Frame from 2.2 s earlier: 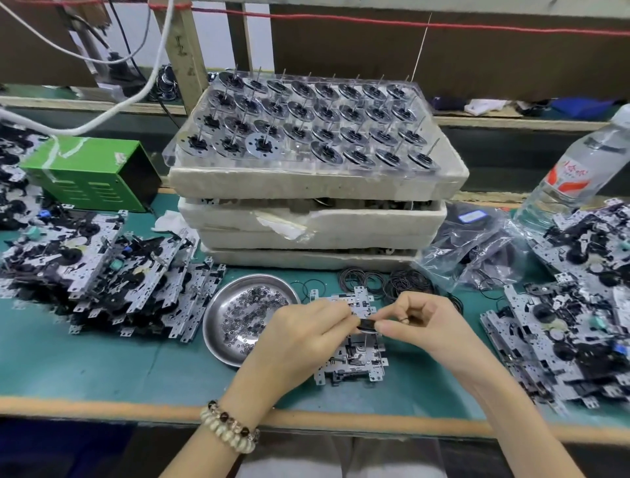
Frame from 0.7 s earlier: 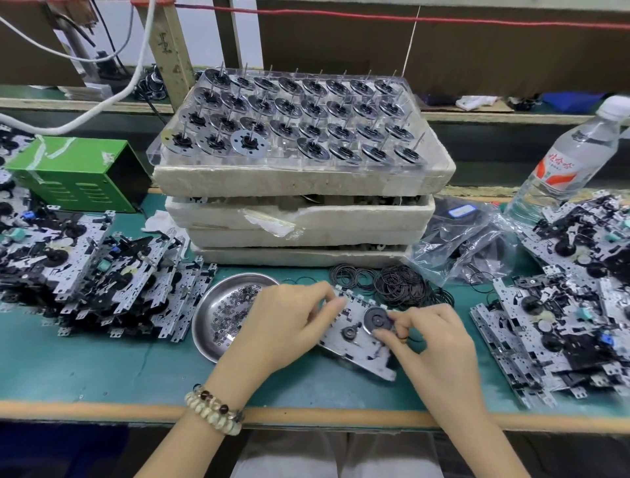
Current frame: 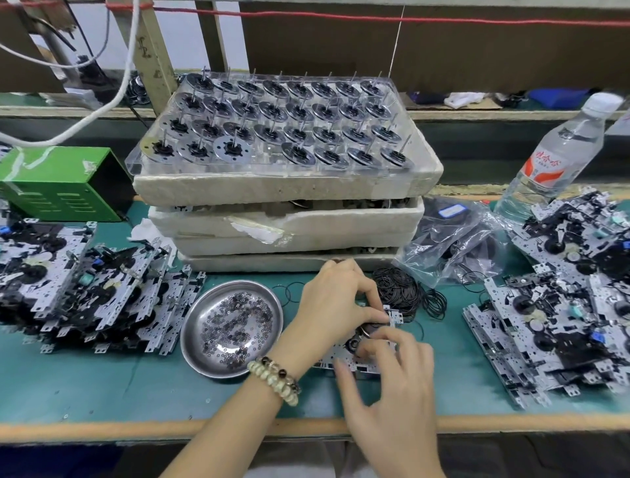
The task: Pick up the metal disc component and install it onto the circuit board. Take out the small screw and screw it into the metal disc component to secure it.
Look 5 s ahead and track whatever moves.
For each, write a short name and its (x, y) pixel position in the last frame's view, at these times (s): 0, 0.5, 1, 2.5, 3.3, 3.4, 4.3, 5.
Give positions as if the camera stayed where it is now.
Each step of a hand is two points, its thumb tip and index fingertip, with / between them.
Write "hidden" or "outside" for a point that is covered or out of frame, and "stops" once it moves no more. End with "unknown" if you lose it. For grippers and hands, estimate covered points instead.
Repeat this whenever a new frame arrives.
left hand: (394, 315)/(382, 309) (394, 315)/(382, 309) (363, 311)/(377, 308) (196, 334)/(200, 307) (204, 334)/(210, 308) (212, 334)/(220, 307) (382, 375)/(353, 296) (382, 376)/(354, 298)
right hand: (341, 359)/(357, 359) (338, 366)/(356, 356) (410, 364)/(423, 391) (245, 334)/(241, 322) (233, 329)/(252, 325) (242, 313)/(253, 313) (347, 315)/(350, 317) (341, 305)/(348, 313)

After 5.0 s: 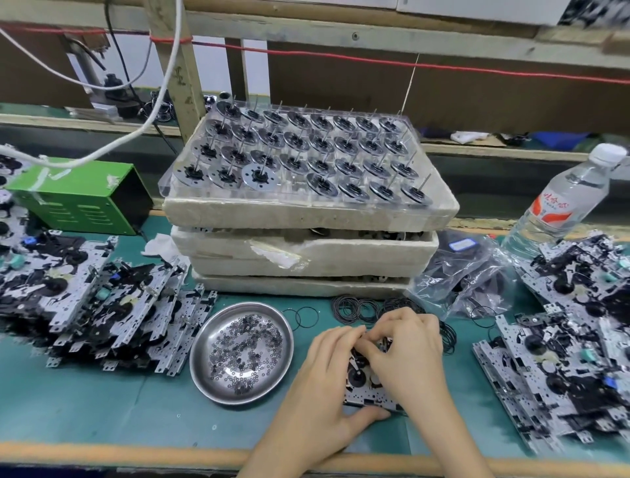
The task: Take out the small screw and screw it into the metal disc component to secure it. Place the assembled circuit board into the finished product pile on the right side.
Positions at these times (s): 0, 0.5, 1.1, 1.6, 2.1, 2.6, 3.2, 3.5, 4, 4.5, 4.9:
metal mechanism board with black gears: (366, 376) (381, 380) (362, 385) (361, 386) (375, 379) (376, 379) (553, 320) outside outside stops
thin black rubber belt ring: (424, 368) (424, 368) (424, 368) (424, 368) (424, 368) (424, 368) (424, 368) (424, 368) (424, 368) (424, 368) (409, 357)
left hand: (394, 411)/(368, 327) (397, 409)/(368, 324) (395, 408)/(365, 326) (389, 413)/(372, 323) (356, 386)/(369, 329) (363, 379)/(367, 333) (347, 376)/(347, 325) (348, 371)/(350, 324) (352, 369)/(353, 327) (353, 360)/(353, 333) (318, 353)/(316, 335)
right hand: (352, 332)/(359, 341) (346, 333)/(356, 341) (369, 353)/(372, 357) (365, 351)/(370, 354) (369, 425)/(376, 320) (364, 409)/(366, 321) (474, 337)/(535, 264) (604, 320)/outside (597, 351)/outside (443, 378)/(437, 379) (418, 370)/(412, 367)

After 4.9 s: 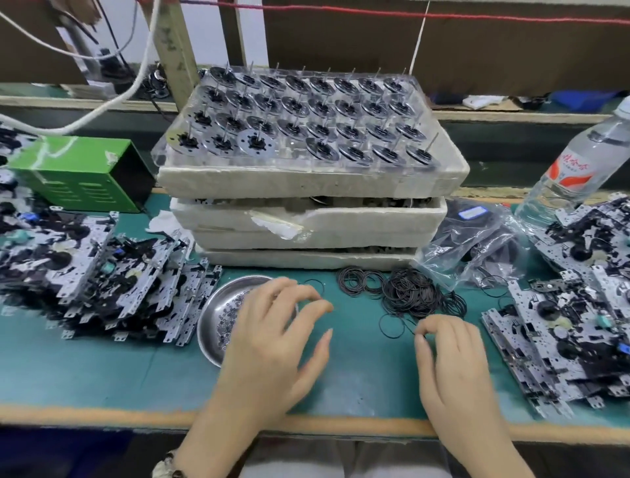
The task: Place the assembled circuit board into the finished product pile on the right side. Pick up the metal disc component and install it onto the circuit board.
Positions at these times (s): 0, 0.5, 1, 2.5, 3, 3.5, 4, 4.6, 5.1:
metal mechanism board with black gears: (49, 251) (49, 251) (79, 232) (384, 376) stops
thin black rubber belt ring: (413, 326) (387, 335) (365, 335) (410, 328) (417, 327) stops
left hand: (321, 323)/(318, 306) (93, 224)/(59, 233) (62, 223)/(50, 238) (345, 303)/(346, 291) (210, 101)/(201, 104) (207, 81)/(204, 98) (182, 105)/(176, 118) (193, 112)/(189, 119) (194, 116)/(193, 126)
right hand: (423, 338)/(417, 336) (395, 346)/(394, 346) (372, 344)/(370, 346) (416, 327)/(420, 324) (422, 327)/(429, 320) stops

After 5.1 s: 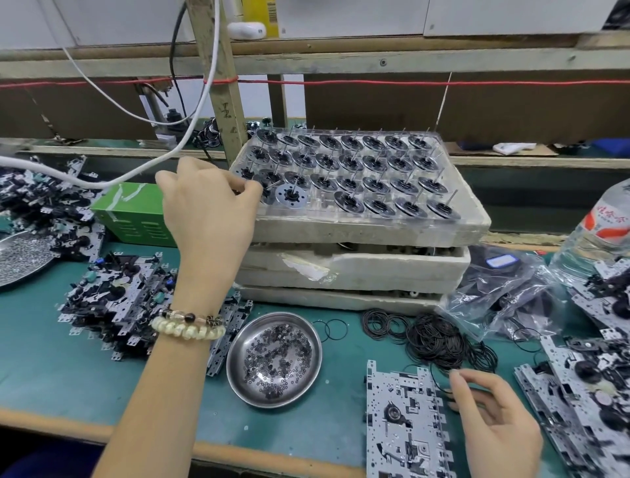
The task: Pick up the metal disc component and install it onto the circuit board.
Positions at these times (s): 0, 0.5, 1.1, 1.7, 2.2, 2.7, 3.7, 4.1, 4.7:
metal flywheel disc with spindle: (266, 193) (352, 311) (396, 375) (423, 395) (426, 423) (429, 441) (411, 391) stops
thin black rubber belt ring: (442, 378) (474, 346) (418, 379) hidden hidden hidden hidden hidden hidden
left hand: (243, 175)/(241, 182) (347, 307)/(339, 314) (377, 373)/(377, 384) (394, 375)/(391, 365) (407, 404)/(411, 389) (418, 418)/(407, 377) (421, 376)/(409, 379) (425, 379)/(412, 381) (382, 383)/(405, 394)
right hand: (449, 374)/(453, 375) (488, 340)/(488, 348) (421, 363)/(427, 359) (434, 404)/(468, 417) (434, 436)/(464, 431) (442, 462)/(476, 453) (406, 408)/(433, 425) (373, 459)/(394, 447) (461, 413)/(485, 457)

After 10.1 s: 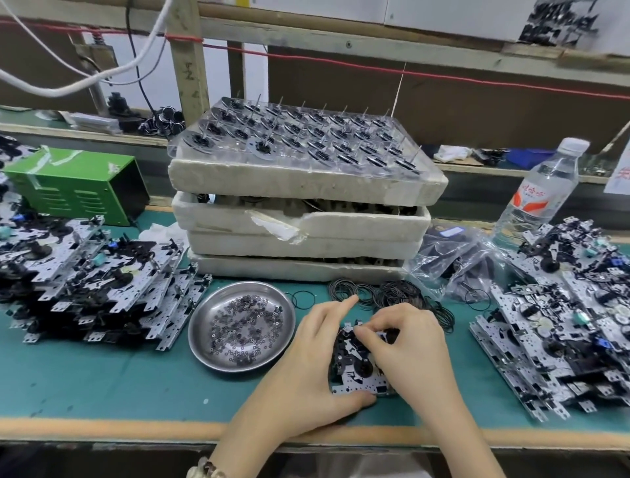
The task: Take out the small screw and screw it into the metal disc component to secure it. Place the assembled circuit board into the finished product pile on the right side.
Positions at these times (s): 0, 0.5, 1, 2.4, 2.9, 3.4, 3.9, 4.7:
metal mechanism board with black gears: (360, 363) (366, 365) (376, 361) (359, 362) (365, 365) (356, 366) (522, 287) outside
left hand: (378, 397)/(360, 295) (377, 400)/(365, 302) (382, 401)/(365, 299) (385, 410)/(372, 305) (354, 391)/(366, 301) (342, 376)/(361, 300) (368, 370)/(371, 300) (527, 342)/(516, 305)
right hand: (353, 329)/(356, 340) (351, 328)/(363, 345) (343, 330)/(354, 334) (358, 341)/(364, 343) (348, 351)/(353, 322) (350, 412)/(344, 317) (506, 335)/(521, 243) outside

